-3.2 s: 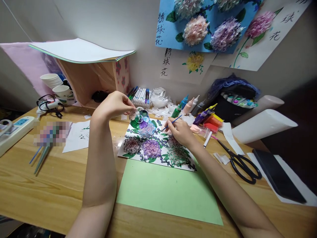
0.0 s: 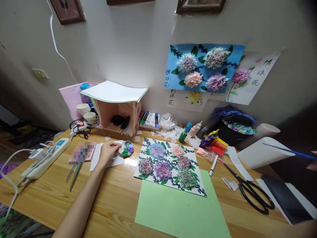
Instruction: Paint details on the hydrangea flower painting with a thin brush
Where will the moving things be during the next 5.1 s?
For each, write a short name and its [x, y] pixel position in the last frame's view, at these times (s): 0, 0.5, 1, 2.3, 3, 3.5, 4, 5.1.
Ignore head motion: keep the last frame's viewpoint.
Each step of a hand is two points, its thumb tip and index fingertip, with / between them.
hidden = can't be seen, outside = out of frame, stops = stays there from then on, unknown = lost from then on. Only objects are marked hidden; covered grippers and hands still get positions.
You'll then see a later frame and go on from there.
thin blue paintbrush: hidden hidden [256, 186] [261, 192] [269, 195] [271, 202] [184, 159] [122, 159]
hydrangea painting on white paper: [168, 165] [168, 165] hidden [160, 141] [170, 159] [167, 160] [171, 164] [171, 164]
left hand: [122, 145]/[121, 146] [130, 153]/[130, 155] unknown

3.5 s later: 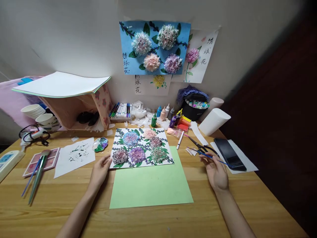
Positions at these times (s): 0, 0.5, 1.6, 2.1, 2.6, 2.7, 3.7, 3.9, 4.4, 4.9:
thin blue paintbrush: [212, 158] [143, 143] [88, 158] [88, 150] [89, 144] [90, 142] [79, 149] [81, 148] [79, 150] [97, 142]
left hand: [114, 158]/[112, 155] [80, 160]/[88, 162] [70, 167]/[71, 160] [70, 167]/[70, 160] [70, 167]/[70, 160] [69, 167]/[70, 160] [69, 166]/[70, 160] [69, 166]/[71, 161] [69, 166]/[71, 161] [64, 169]/[71, 161]
right hand: [212, 157]/[206, 154] [140, 144]/[135, 144] [88, 161]/[86, 165] [86, 154]/[85, 159] [85, 141]/[88, 147] [86, 140]/[88, 146] [74, 151]/[81, 153] [74, 151]/[83, 154] [72, 152]/[81, 155] [92, 145]/[96, 149]

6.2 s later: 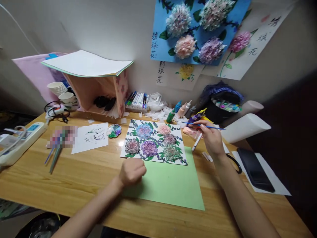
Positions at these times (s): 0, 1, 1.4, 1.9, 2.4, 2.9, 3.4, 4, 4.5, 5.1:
thin blue paintbrush: [201, 125] [192, 125] [194, 129] [189, 129] [189, 129] [189, 128] stops
left hand: [141, 166]/[141, 176] [186, 192]/[184, 189] [186, 189]/[185, 188] stops
right hand: [200, 125]/[194, 123] [189, 125]/[186, 126] [192, 128]/[188, 130] [186, 128]/[183, 130] [187, 128]/[183, 130] [187, 127]/[184, 129] [187, 127]/[184, 130] [188, 127]/[185, 129] stops

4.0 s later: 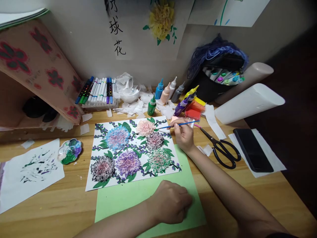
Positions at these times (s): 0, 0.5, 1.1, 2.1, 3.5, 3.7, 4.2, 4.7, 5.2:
thin blue paintbrush: [177, 125] [181, 124] [180, 124] [176, 125] [176, 125] [179, 125] [179, 124] [178, 125] [183, 121]
left hand: [179, 206]/[179, 208] [179, 205]/[180, 209] [181, 205]/[180, 208] [180, 205]/[180, 207] [180, 206]/[180, 208] [180, 206]/[180, 208] [178, 205]/[181, 208] [179, 203]/[181, 208] [181, 198]/[182, 201]

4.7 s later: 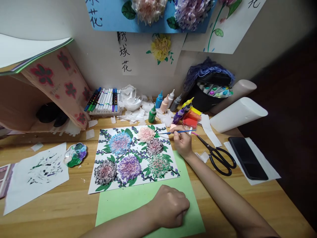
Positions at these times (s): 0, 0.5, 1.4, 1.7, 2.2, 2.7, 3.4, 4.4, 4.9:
thin blue paintbrush: [176, 132] [180, 128] [60, 158] [63, 159] [149, 126] [142, 145] stops
left hand: [178, 209]/[179, 213] [180, 204]/[181, 207] [184, 214]/[181, 214] [183, 214]/[182, 213] [185, 213]/[183, 211] stops
right hand: [175, 131]/[171, 134] [176, 129]/[168, 130] [51, 165]/[59, 170] [57, 160]/[61, 166] [141, 130]/[140, 129] [138, 147]/[132, 150] [139, 147]/[134, 149] stops

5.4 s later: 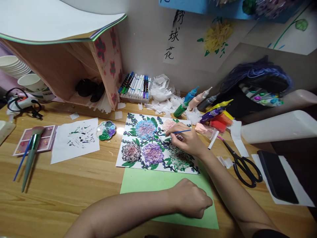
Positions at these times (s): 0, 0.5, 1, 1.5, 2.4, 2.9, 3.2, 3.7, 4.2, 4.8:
thin blue paintbrush: [174, 133] [156, 128] [106, 133] [137, 119] [181, 133] [176, 133] [177, 132] [176, 132] [143, 130] [111, 139]
left hand: [201, 207]/[200, 207] [200, 208]/[194, 206] [73, 142]/[83, 140] [90, 142]/[98, 141] [104, 150]/[108, 155] [103, 151]/[108, 156] [104, 151]/[108, 155] [104, 152]/[108, 156] [97, 152]/[100, 156] [85, 149]/[88, 153]
right hand: [172, 135]/[167, 137] [152, 132]/[144, 133] [103, 136]/[102, 140] [128, 124]/[123, 124] [177, 135]/[172, 137] [171, 136]/[166, 137] [171, 136]/[166, 137] [171, 135]/[167, 137] [137, 133]/[131, 136] [108, 139]/[104, 142]

